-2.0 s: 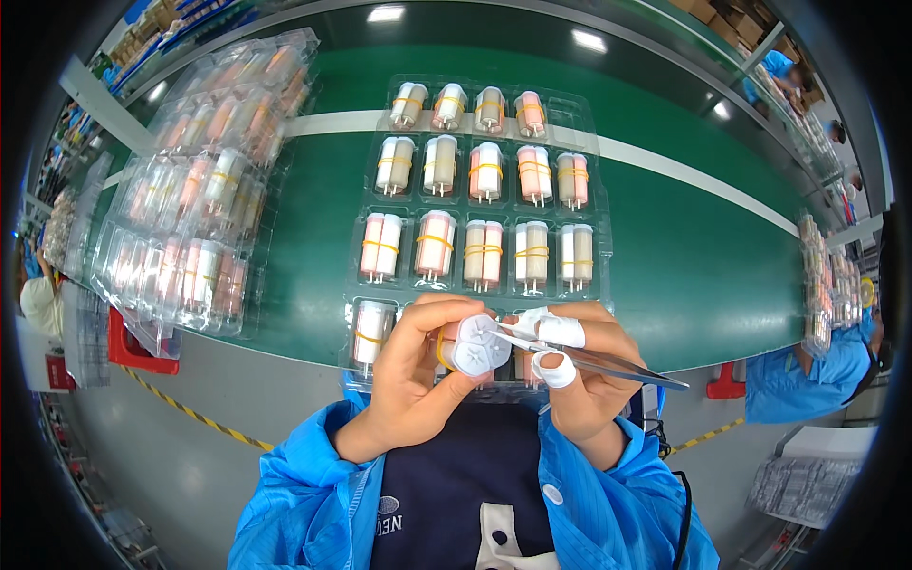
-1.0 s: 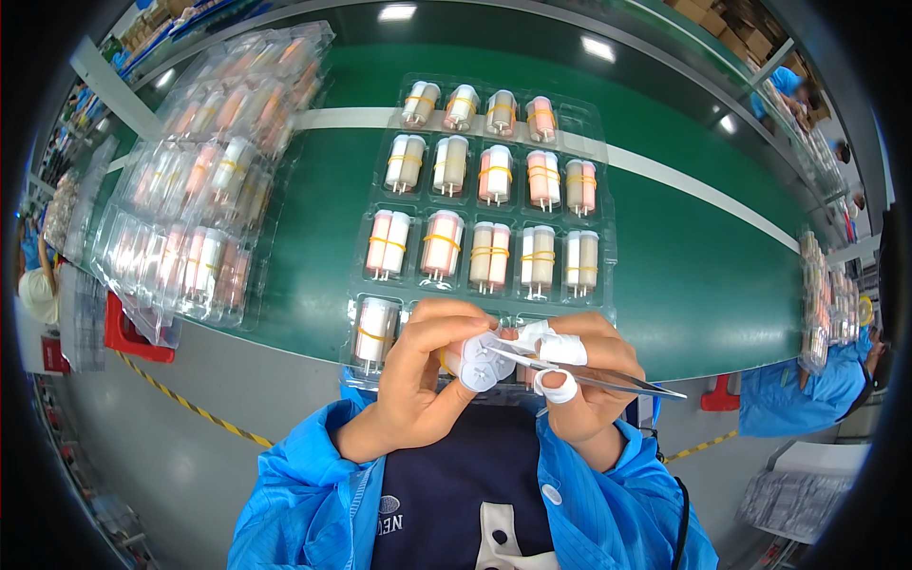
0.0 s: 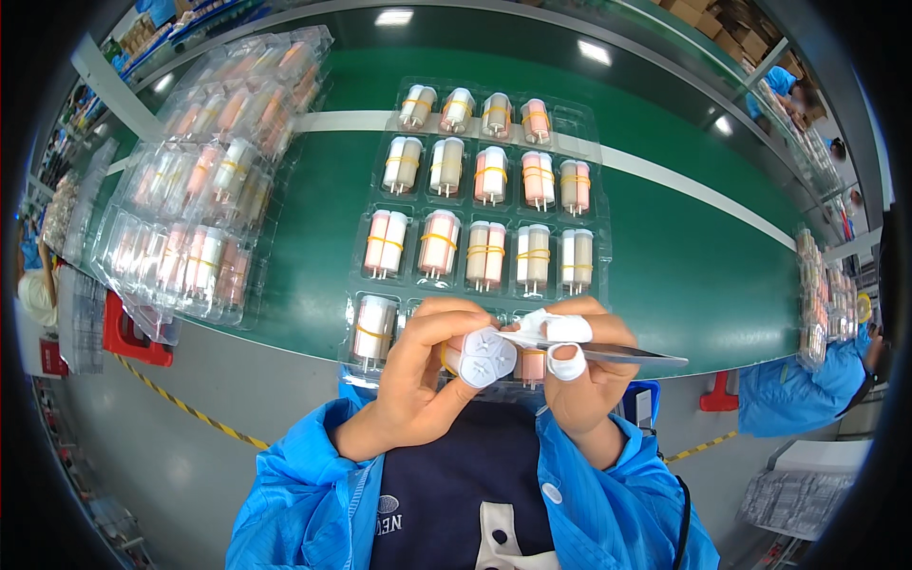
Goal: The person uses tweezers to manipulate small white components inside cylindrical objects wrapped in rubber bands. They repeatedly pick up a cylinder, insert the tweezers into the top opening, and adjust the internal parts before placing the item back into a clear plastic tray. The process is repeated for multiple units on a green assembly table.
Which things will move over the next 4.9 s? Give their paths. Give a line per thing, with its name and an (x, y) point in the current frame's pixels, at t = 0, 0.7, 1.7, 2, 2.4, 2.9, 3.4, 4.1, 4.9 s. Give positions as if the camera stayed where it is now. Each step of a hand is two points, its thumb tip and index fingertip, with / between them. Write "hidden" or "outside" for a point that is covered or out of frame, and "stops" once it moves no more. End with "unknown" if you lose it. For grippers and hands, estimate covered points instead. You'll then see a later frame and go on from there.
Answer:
metal tweezers: (590, 351) (590, 361) hidden hidden (722, 277) (657, 248) (664, 251) (686, 262) (646, 257)
rubber-banded cylinder bundle: (476, 356) (471, 352) (459, 342) (461, 347) (443, 329) (567, 117) (588, 116) stops
clear plastic tray: (202, 165) (202, 165) (202, 165) (202, 165) (202, 165) (202, 165) (202, 165) (235, 99) (445, 230)
left hand: (487, 374)/(483, 320) (463, 361)/(480, 322) (443, 353)/(483, 293) (432, 340)/(486, 291) (452, 350)/(470, 276) (576, 143)/(564, 98) (602, 224)/(599, 154) (194, 289)/(166, 242) (302, 306)/(276, 269)
right hand: (546, 352)/(553, 326) (531, 358)/(534, 334) (523, 517)/(558, 501) (538, 525)/(582, 509) (685, 275)/(675, 270) (646, 235)/(642, 232) (646, 246)/(651, 236) (669, 243)/(665, 242) (636, 242)/(632, 224)

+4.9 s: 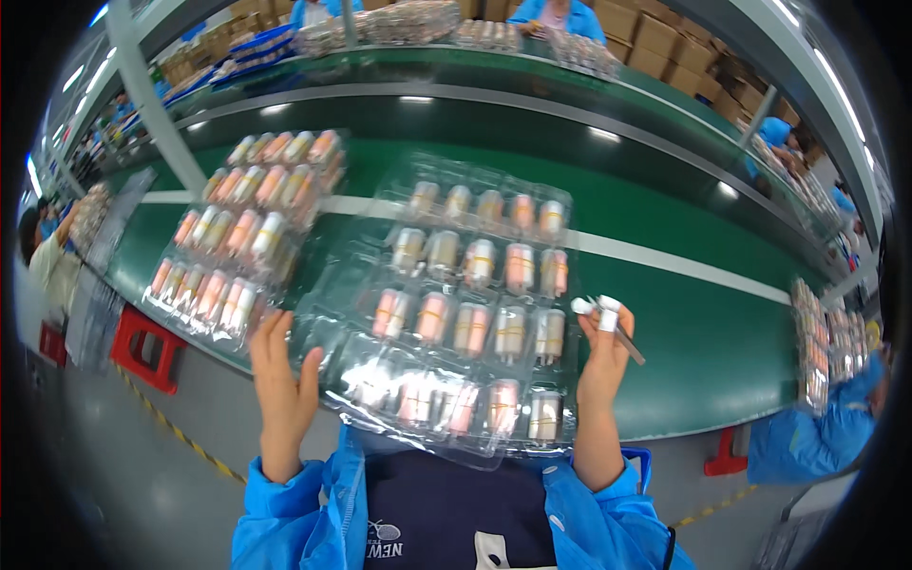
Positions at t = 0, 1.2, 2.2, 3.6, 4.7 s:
metal tweezers: (617, 331) (619, 349) (636, 347) (723, 443) (654, 382)
clear plastic tray: (442, 306) (492, 274) stops
rubber-banded cylinder bundle: (238, 306) (238, 306) (232, 301) (317, 397) (346, 367)
left hand: (319, 352)/(302, 319) (374, 362)/(364, 319) (243, 306)/(221, 280) (328, 413)/(320, 356) (370, 385)/(350, 332)
right hand: (607, 318)/(606, 303) (605, 328)/(615, 315) (628, 333)/(627, 325) (716, 435)/(722, 422) (633, 368)/(642, 362)

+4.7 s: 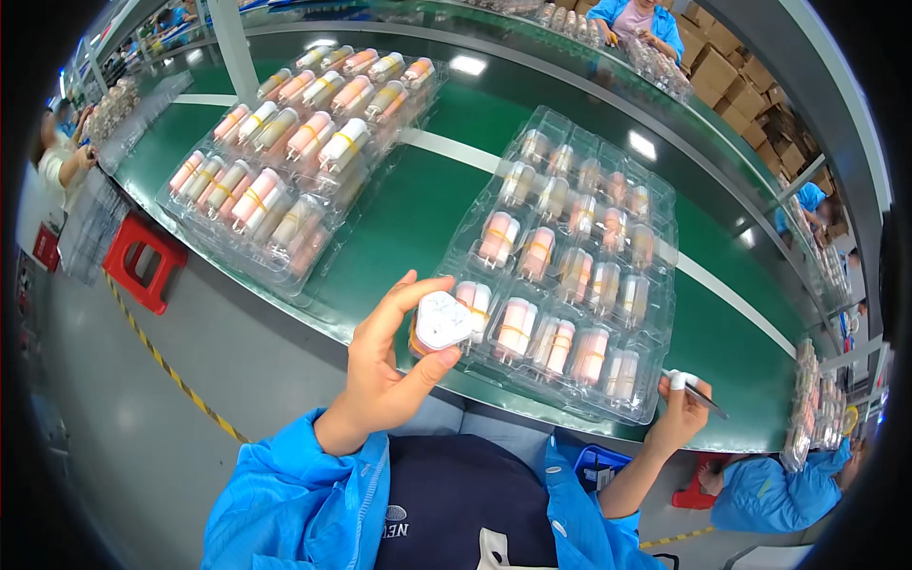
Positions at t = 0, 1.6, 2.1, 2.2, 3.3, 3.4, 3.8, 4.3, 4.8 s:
metal tweezers: (695, 393) (595, 396) (594, 397) (596, 398) (602, 386) (602, 386) (602, 390) (615, 396) (604, 411)
rubber-banded cylinder bundle: (439, 323) (484, 376) (484, 377) (485, 379) (487, 387) (486, 387) (486, 390) (489, 389) (483, 382)
left hand: (456, 350)/(443, 281) (483, 396)/(506, 327) (487, 399)/(510, 332) (484, 400)/(512, 334) (489, 408)/(513, 337) (486, 409)/(511, 337) (483, 411)/(512, 340) (484, 403)/(511, 349) (491, 400)/(503, 348)
right hand: (680, 377)/(687, 372) (541, 398)/(554, 369) (542, 400)/(557, 374) (542, 400)/(555, 375) (546, 387)/(561, 357) (545, 386)/(559, 358) (542, 390)/(557, 366) (560, 398)/(572, 375) (542, 409)/(562, 380)

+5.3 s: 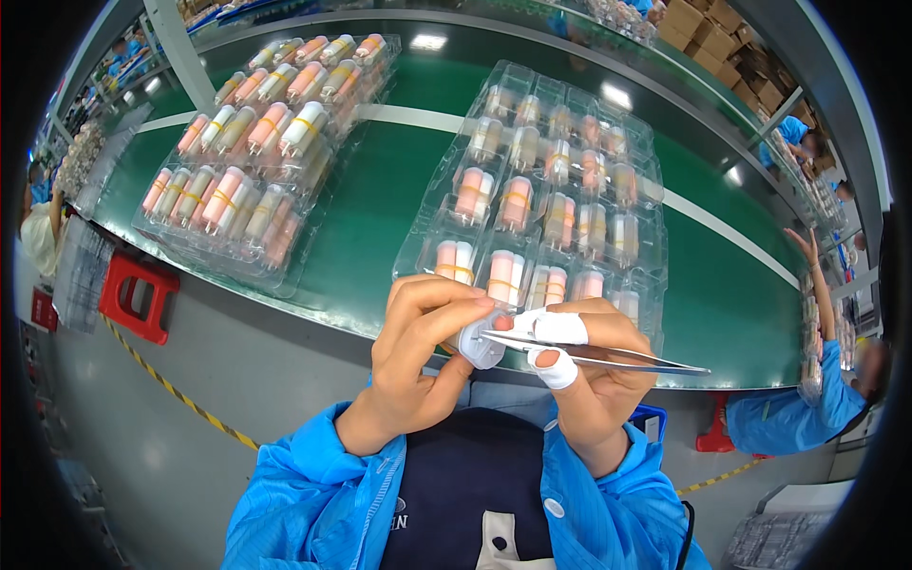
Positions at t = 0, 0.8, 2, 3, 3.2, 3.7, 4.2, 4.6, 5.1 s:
left hand: (469, 346)/(484, 303) (468, 340)/(489, 300) (470, 343)/(489, 300) (487, 359)/(482, 304) (484, 355)/(482, 301) (480, 354)/(482, 306) (468, 354)/(486, 306) (479, 367)/(464, 317) (482, 373)/(487, 315)

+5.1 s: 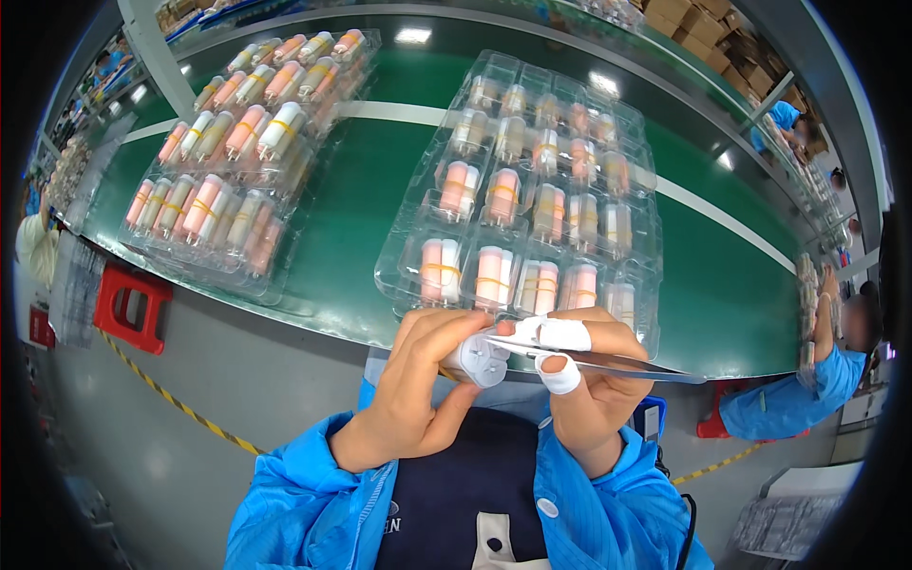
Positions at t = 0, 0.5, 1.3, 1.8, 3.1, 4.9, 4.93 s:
metal tweezers: (594, 362) (589, 365) (586, 356) (586, 332) (581, 350) (631, 341) (630, 341)
left hand: (473, 376)/(476, 318) (470, 365)/(477, 317) (470, 368)/(482, 317) (460, 357)/(486, 316) (482, 378)/(464, 322) (463, 391)/(493, 319) (459, 387)/(491, 318)
right hand: (538, 362)/(551, 328) (529, 363)/(537, 331) (530, 353)/(536, 337) (520, 340)/(518, 324) (522, 354)/(531, 323) (598, 344)/(609, 314) (595, 344)/(606, 314)

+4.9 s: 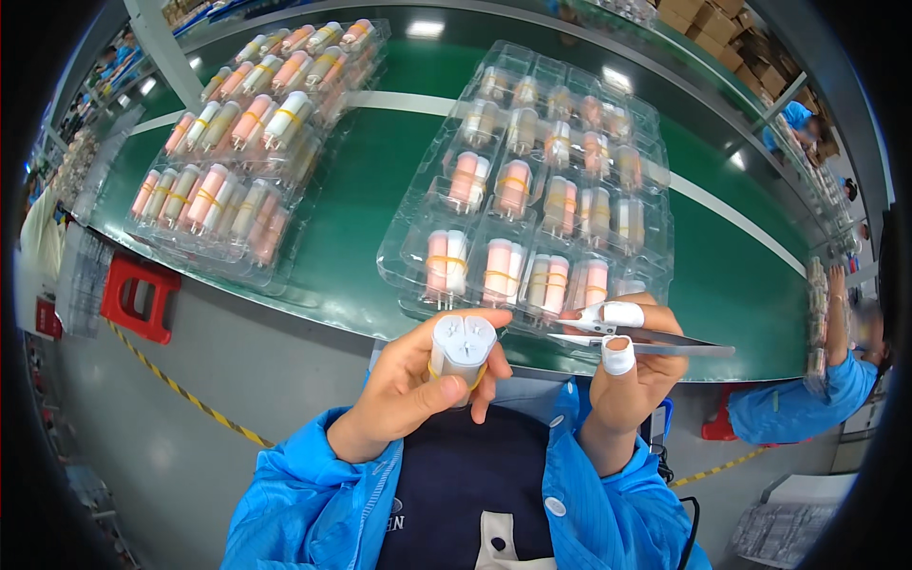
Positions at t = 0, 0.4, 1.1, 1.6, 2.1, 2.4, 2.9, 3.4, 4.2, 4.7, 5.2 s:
metal tweezers: (641, 341) (634, 338) (678, 341) (679, 374) (670, 372) (668, 372) (660, 367) (685, 361) (692, 362) (737, 332) (743, 357)
rubber-banded cylinder bundle: (462, 355) (451, 350) (466, 349) (499, 384) (490, 375) (478, 369) (477, 367) (412, 286) (447, 231) (466, 255) (466, 255)
left hand: (463, 384)/(499, 313) (430, 357)/(493, 303) (441, 364)/(497, 306) (495, 413)/(511, 340) (485, 390)/(498, 345) (482, 388)/(494, 339) (486, 384)/(501, 334) (425, 326)/(391, 235) (454, 242)/(435, 187) (416, 272)/(403, 231) (219, 187)/(209, 181)
right hand: (605, 342)/(617, 311) (598, 339)/(609, 309) (663, 340)/(658, 310) (661, 374)/(663, 344) (648, 370)/(651, 342) (642, 369)/(649, 342) (639, 365)/(647, 340) (656, 348)/(667, 328) (671, 343)/(678, 326) (734, 327)/(731, 309) (739, 346)/(742, 324)

